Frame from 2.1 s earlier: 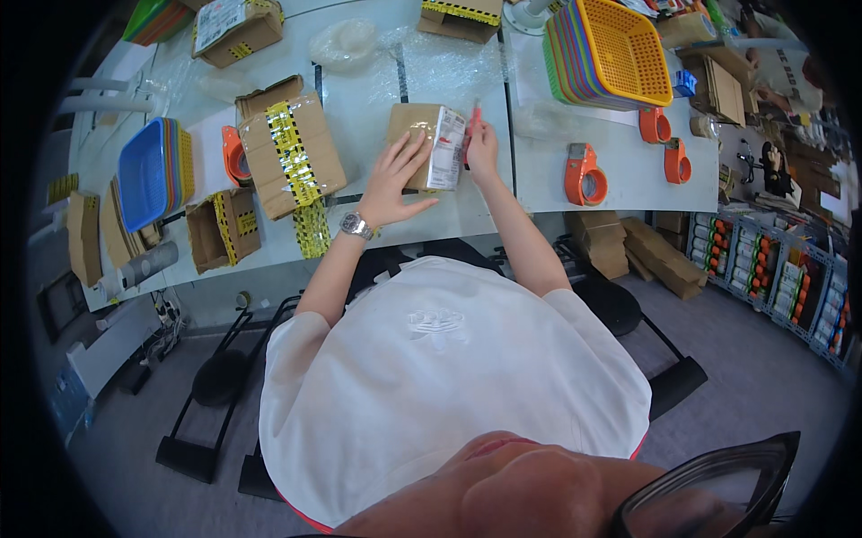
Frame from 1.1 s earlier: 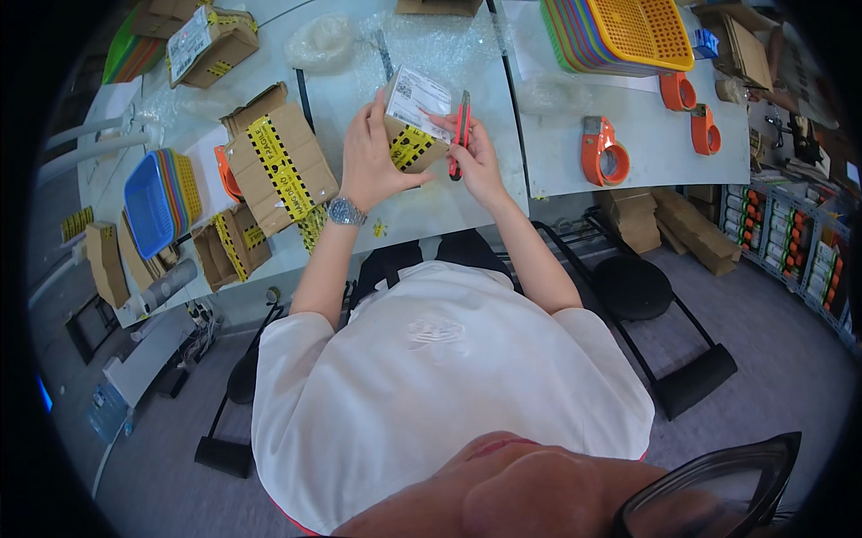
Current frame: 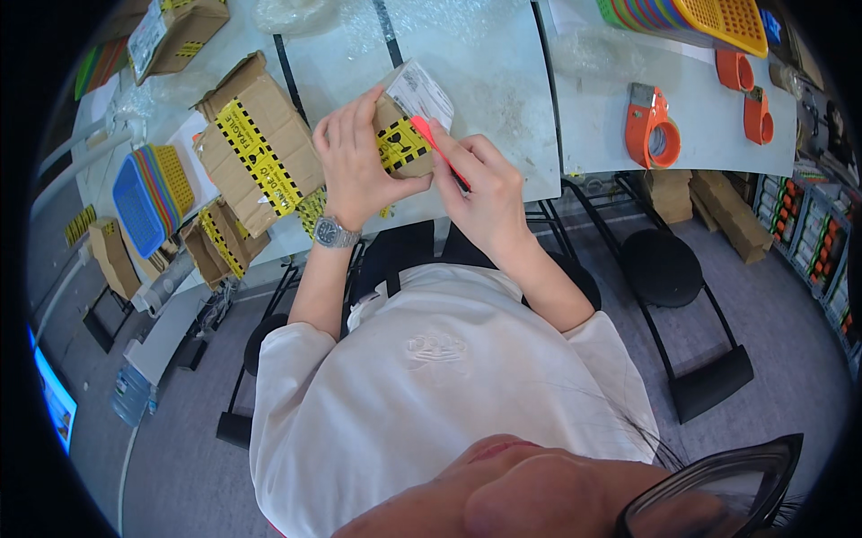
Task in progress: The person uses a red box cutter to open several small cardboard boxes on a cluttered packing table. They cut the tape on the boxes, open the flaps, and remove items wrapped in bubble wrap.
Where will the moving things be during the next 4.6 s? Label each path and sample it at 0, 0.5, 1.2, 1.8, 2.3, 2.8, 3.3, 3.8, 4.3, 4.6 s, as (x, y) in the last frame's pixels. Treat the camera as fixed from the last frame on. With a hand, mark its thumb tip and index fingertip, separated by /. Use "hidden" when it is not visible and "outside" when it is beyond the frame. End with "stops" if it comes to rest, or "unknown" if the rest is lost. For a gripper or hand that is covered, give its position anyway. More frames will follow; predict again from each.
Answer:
small cardboard box with white label and yellow tape: (408, 120) (408, 121) (413, 120) (397, 137) (374, 131) (378, 127) (400, 118) (406, 121) (400, 123) (407, 125)
red box cutter: (436, 148) (433, 152) (465, 164) (459, 193) (437, 184) (434, 168) (494, 177) (477, 165) (464, 171) (465, 172)
left hand: (429, 168)/(383, 86) (427, 167)/(383, 91) (436, 163)/(389, 85) (423, 180)/(347, 128) (399, 165)/(318, 117) (408, 161)/(326, 108) (408, 110)/(372, 56) (429, 102)/(429, 91) (408, 104)/(417, 86) (414, 107)/(421, 100)
right hand: (439, 159)/(431, 125) (436, 164)/(427, 128) (484, 208)/(481, 161) (480, 228)/(466, 185) (457, 207)/(442, 173) (452, 196)/(439, 162) (488, 181)/(493, 154) (469, 168)/(476, 141) (457, 176)/(462, 148) (458, 174)/(463, 147)

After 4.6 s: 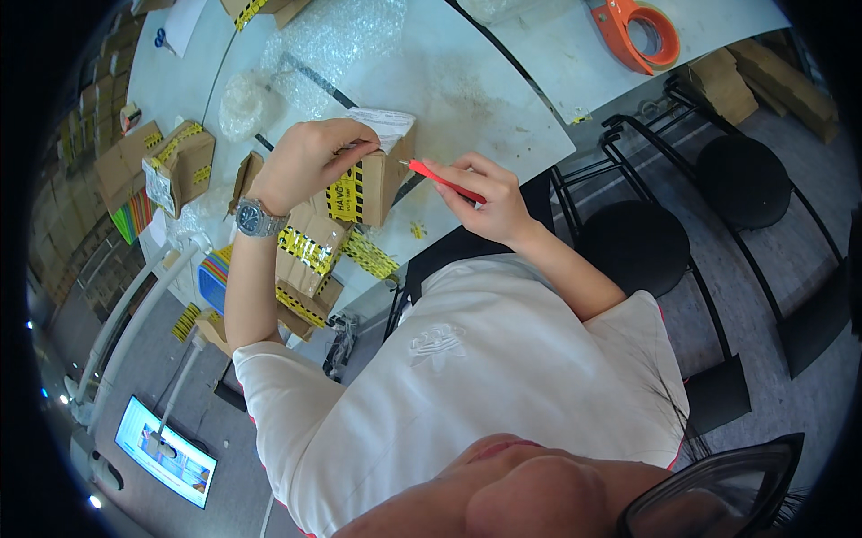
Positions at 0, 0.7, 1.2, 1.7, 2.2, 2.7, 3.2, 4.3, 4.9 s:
small cardboard box with white label and yellow tape: (368, 168) (364, 179) (369, 176) (369, 174) (368, 174) (362, 180) (359, 193) (320, 118) (320, 134)
red box cutter: (443, 180) (422, 179) (416, 177) (414, 177) (401, 161) (446, 194) (478, 144) (337, 63) (340, 84)
left hand: (364, 150)/(368, 139) (351, 153)/(358, 141) (349, 152)/(354, 142) (349, 148)/(354, 140) (349, 144)/(350, 136) (407, 210)/(301, 188) (400, 238)/(353, 199) (319, 127)/(293, 113) (316, 129)/(302, 120)
right hand: (442, 184)/(425, 161) (422, 184)/(407, 160) (420, 185)/(402, 162) (414, 184)/(400, 159) (424, 179)/(398, 152) (450, 197)/(430, 178) (478, 157)/(465, 136) (329, 62)/(322, 53) (308, 65)/(301, 65)

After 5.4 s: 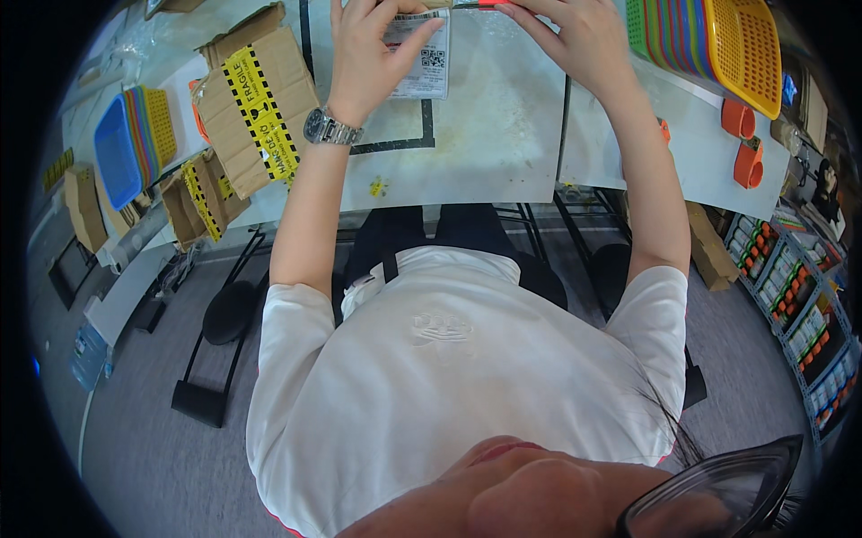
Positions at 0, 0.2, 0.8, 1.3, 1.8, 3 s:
red box cutter: (493, 3) (489, 2) (478, 16) (472, 60) (463, 86) (456, 116)
left hand: (432, 23)/(418, 15) (435, 21)/(419, 13) (428, 36)/(419, 28) (425, 67)/(419, 54) (418, 68)/(417, 49) (420, 89)/(414, 74)
right hand: (507, 13)/outside (501, 7)/outside (489, 26)/(499, 18) (478, 68)/(483, 59) (469, 94)/(476, 89) (463, 120)/(465, 113)

